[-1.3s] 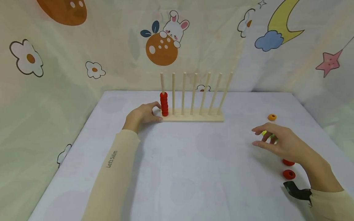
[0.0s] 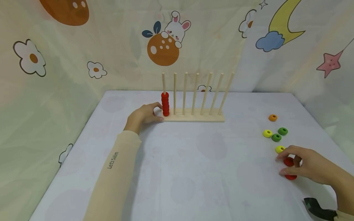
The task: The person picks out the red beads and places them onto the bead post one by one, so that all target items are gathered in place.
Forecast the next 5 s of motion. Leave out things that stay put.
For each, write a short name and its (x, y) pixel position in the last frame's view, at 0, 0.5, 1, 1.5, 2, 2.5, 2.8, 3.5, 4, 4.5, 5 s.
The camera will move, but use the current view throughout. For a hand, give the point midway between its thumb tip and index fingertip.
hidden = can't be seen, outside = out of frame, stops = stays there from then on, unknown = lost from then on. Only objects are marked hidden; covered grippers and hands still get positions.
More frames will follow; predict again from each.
red wooden bead: (291, 176) (288, 174) (275, 153) (263, 136) (254, 126) (243, 113) (234, 109) (216, 96) (205, 91) (188, 85) (176, 78)
right hand: (282, 167) (284, 171) (275, 154) (261, 140) (253, 129) (242, 116) (234, 112) (217, 98) (206, 92) (189, 86) (177, 79)

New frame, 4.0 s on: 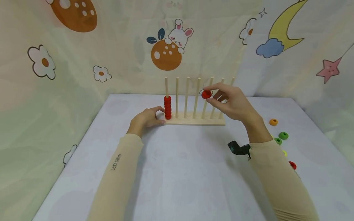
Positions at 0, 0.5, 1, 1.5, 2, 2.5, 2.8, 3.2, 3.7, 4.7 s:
red wooden bead: (206, 95) (190, 89) (179, 82) (170, 76) (167, 76) (167, 94) stops
right hand: (207, 96) (191, 90) (180, 83) (170, 76) (166, 75) (166, 83) (172, 92) (181, 102) (189, 110) (219, 123)

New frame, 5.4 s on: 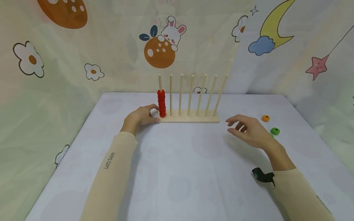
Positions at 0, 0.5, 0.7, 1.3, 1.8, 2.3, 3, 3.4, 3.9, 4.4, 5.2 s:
red wooden bead: (281, 160) (281, 160) (281, 160) (281, 160) (281, 160) (281, 160) (279, 158) (273, 143) (258, 132) (239, 125) (220, 112)
right hand: (230, 128) (241, 134) (246, 136) (258, 143) (266, 149) (270, 154) (275, 153) (272, 141) (254, 137) (238, 128) (218, 115)

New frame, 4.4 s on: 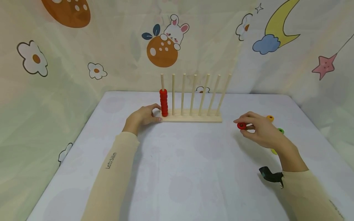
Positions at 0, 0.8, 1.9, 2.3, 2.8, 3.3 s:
red wooden bead: (242, 125) (222, 112) (188, 99) (176, 94) (166, 81) (161, 72)
right hand: (240, 128) (221, 115) (188, 101) (176, 96) (166, 83) (161, 73)

